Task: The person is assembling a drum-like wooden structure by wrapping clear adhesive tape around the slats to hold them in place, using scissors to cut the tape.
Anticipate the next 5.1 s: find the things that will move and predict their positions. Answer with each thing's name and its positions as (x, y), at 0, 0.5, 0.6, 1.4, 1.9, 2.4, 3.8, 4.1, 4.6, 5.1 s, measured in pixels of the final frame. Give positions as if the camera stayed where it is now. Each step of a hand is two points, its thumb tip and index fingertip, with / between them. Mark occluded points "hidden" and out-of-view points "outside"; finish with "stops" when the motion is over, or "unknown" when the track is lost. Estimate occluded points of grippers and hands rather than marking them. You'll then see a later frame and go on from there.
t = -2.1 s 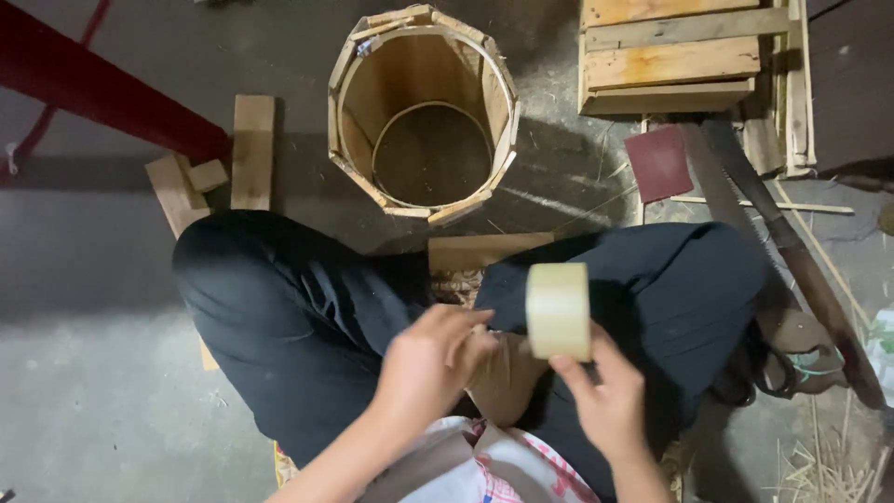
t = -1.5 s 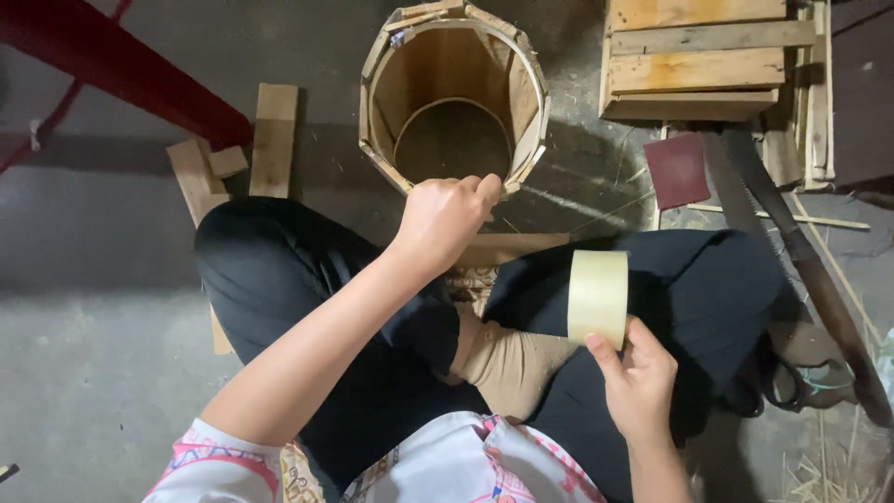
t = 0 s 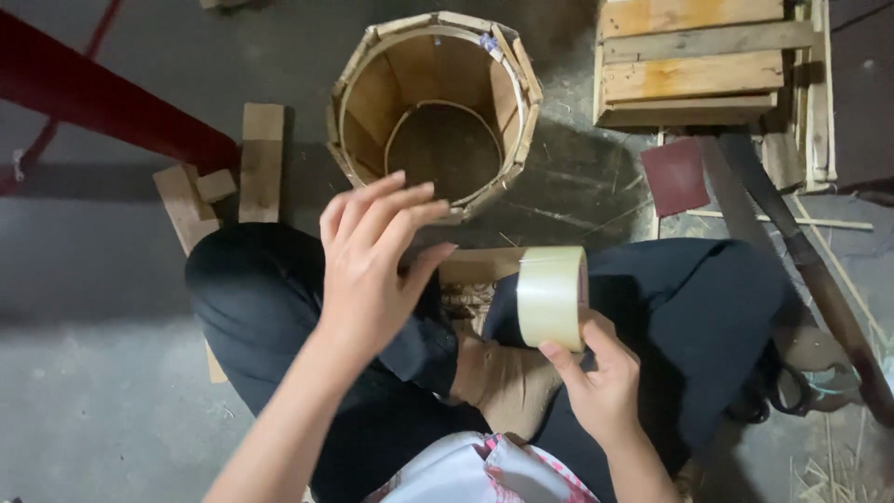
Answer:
roll of clear adhesive tape: (552, 298) (537, 319) (532, 329) (542, 310) (515, 247) (510, 244) (518, 246) (501, 254) (471, 265) (475, 255)
wooden slat drum: (434, 117) (434, 117) (434, 117) (434, 117) (434, 117) (434, 117) (431, 121) (427, 121) (418, 122) (412, 116)
left hand: (449, 253)/(443, 207) (524, 311)/(525, 285) (519, 305)/(516, 296) (510, 227)/(487, 230) (489, 150)/(469, 161) (473, 170)/(468, 174) (492, 201)/(460, 198) (476, 201)/(476, 196) (465, 210)/(456, 202) (461, 204)/(441, 201)
right hand: (545, 350)/(559, 320) (530, 375)/(543, 351) (526, 384)/(543, 368) (550, 324)/(551, 330) (506, 240)/(512, 262) (499, 237)/(515, 269) (519, 262)/(526, 252) (503, 298)/(513, 268) (469, 302)/(489, 306) (790, 340)/(793, 330)

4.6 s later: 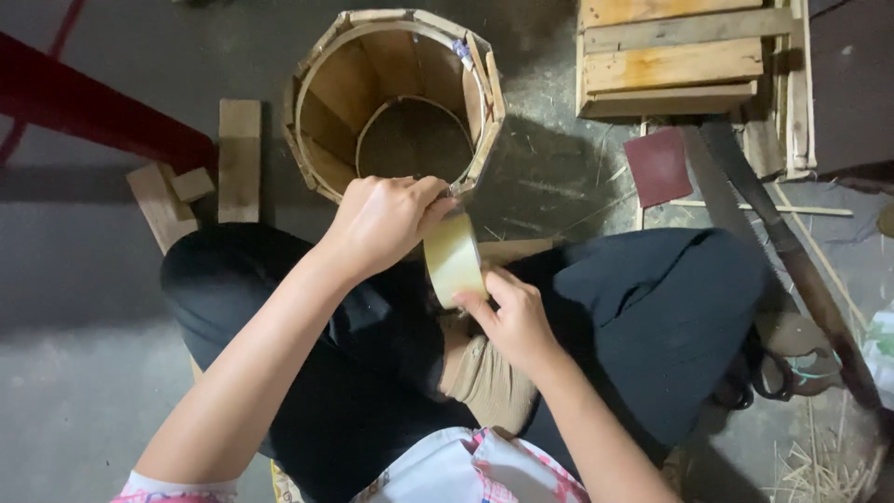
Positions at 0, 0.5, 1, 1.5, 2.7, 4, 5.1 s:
roll of clear adhesive tape: (454, 260) (457, 250) (459, 254) (460, 247) (457, 248) (469, 253) (480, 263)
black-handled scissors: (754, 363) (763, 354) (768, 349) (758, 345) hidden (563, 175) (524, 197)
left hand: (446, 204)/(437, 196) (442, 197)/(421, 195) (425, 264)/(395, 250) (474, 286)/(462, 274) (461, 268)/(459, 288) (474, 275)/(477, 275) (480, 283)/(480, 292)
right hand: (453, 297)/(474, 300) (776, 324)/(779, 314) (725, 354)/(745, 352) (761, 378)/(771, 347) unknown

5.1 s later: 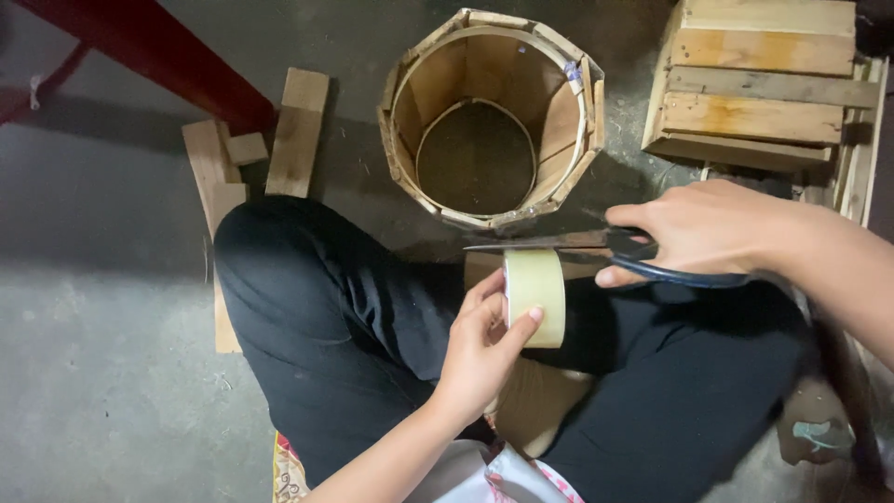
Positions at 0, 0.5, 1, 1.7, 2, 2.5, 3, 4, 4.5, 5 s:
roll of clear adhesive tape: (535, 298) (571, 376) (632, 368) (777, 241) (750, 246) (738, 254) (738, 258) (778, 269) stops
black-handled scissors: (615, 247) (715, 299) (822, 402) (853, 435) stops
wooden slat drum: (490, 120) (490, 120) (490, 120) (486, 123) (484, 126) (493, 135) (486, 143) (484, 146) (513, 148) (493, 150)
left hand: (536, 320)/(530, 328) (565, 388)/(543, 400) (618, 376)/(592, 394) (507, 223)/(503, 212) (499, 226)/(495, 225) (513, 236)/(503, 227) (552, 231)/(520, 231) (424, 169)/(372, 149) (420, 136)/(424, 123) (485, 122)/(473, 32)
right hand: (605, 286)/(636, 243) (702, 347)/(738, 275) (807, 425)/(842, 405) (739, 285)/(768, 285) (735, 287)/(753, 268) (728, 284)/(733, 273) (729, 262)/(742, 262) (575, 131)/(586, 133) (587, 194)/(599, 198) (613, 285)/(626, 264)

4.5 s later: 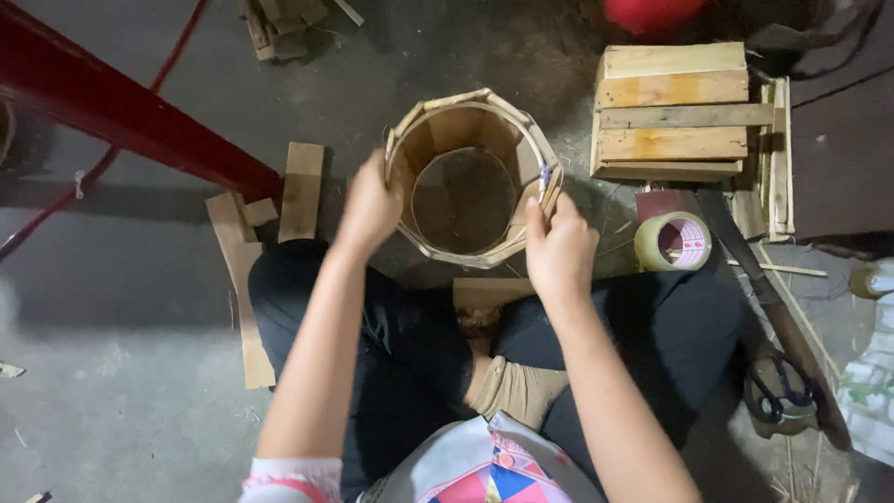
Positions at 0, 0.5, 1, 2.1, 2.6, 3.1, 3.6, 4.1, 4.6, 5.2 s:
roll of clear adhesive tape: (672, 242) (672, 242) (676, 244) (580, 292) (551, 319) (532, 352) (518, 374) (513, 394) (548, 382) (559, 378)
wooden slat drum: (469, 179) (453, 182) (450, 180) (453, 176) stops
left hand: (398, 178)/(401, 168) (444, 163)/(425, 104) (501, 267)/(491, 240) (485, 260)/(484, 242) (533, 299)/(534, 271) (519, 344)/(526, 327) (501, 357)/(500, 346) (496, 360)/(489, 355) (510, 337)/(499, 337) (521, 346)/(520, 344)
right hand: (526, 206)/(538, 208) (566, 276)/(576, 259) (657, 262)/(662, 262) (571, 329)/(574, 326) (558, 354)/(550, 349) (548, 396)/(540, 381) (538, 425)/(531, 406) (551, 454)/(544, 433) (586, 422)/(583, 379) (597, 417)/(597, 408)

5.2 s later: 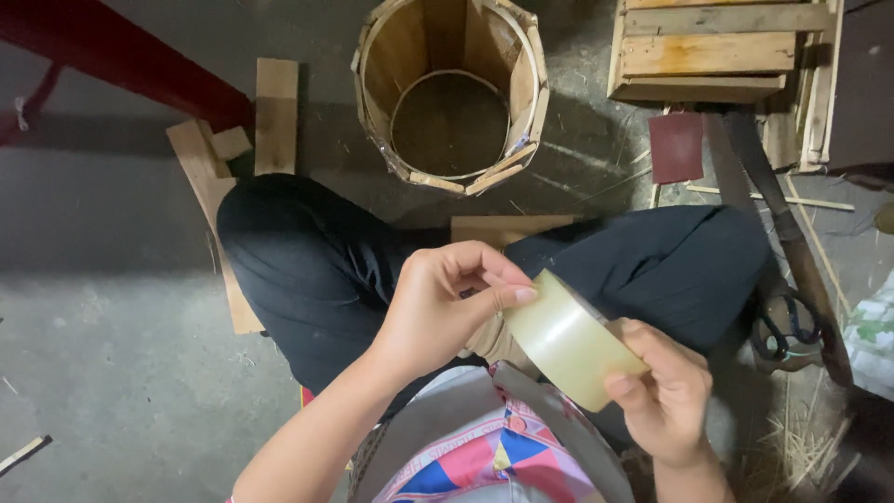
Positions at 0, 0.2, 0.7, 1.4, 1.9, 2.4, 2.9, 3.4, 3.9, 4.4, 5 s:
roll of clear adhesive tape: (573, 340) (582, 334) (592, 329) (579, 302) (523, 298) (517, 242) (508, 237) stops
left hand: (523, 298)/(521, 295) (525, 295)/(521, 295) (534, 301)/(523, 293) (488, 296)/(481, 294) (479, 246)/(472, 246) (480, 141)/(484, 142) (483, 156)/(483, 152) (485, 178)/(485, 174) (484, 177)/(481, 161) (486, 186)/(484, 176) (491, 184)/(480, 170)
right hand: (607, 375)/(605, 363) (598, 379)/(614, 364) (605, 377)/(619, 362) (568, 333)/(593, 323) (532, 341)/(538, 307) (522, 266)/(522, 265) (514, 260)/(509, 257) (510, 255)/(511, 252) (510, 249)/(514, 252) (508, 248)/(508, 249) (496, 248)/(510, 256)

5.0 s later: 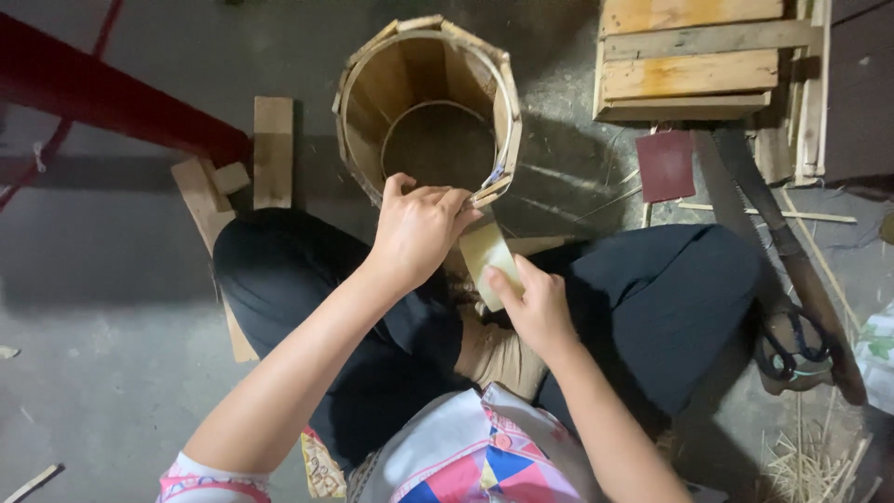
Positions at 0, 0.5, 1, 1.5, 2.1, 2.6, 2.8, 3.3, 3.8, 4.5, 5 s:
black-handled scissors: (785, 327) (785, 327) (785, 322) (791, 329) (781, 333) (749, 293) (728, 268) (603, 206) (576, 199) (578, 199) (570, 200)
left hand: (476, 210)/(465, 197) (478, 218)/(464, 202) (472, 217)/(459, 201) (451, 227)/(429, 205) (475, 282)/(443, 257) (481, 276)/(441, 238) (481, 277)/(449, 241) (481, 279)/(457, 249) stops
right hand: (482, 272)/(498, 278) (487, 269)/(503, 265) (764, 336)/(780, 324) (771, 354)/(786, 334) (786, 368)/(819, 359) unknown

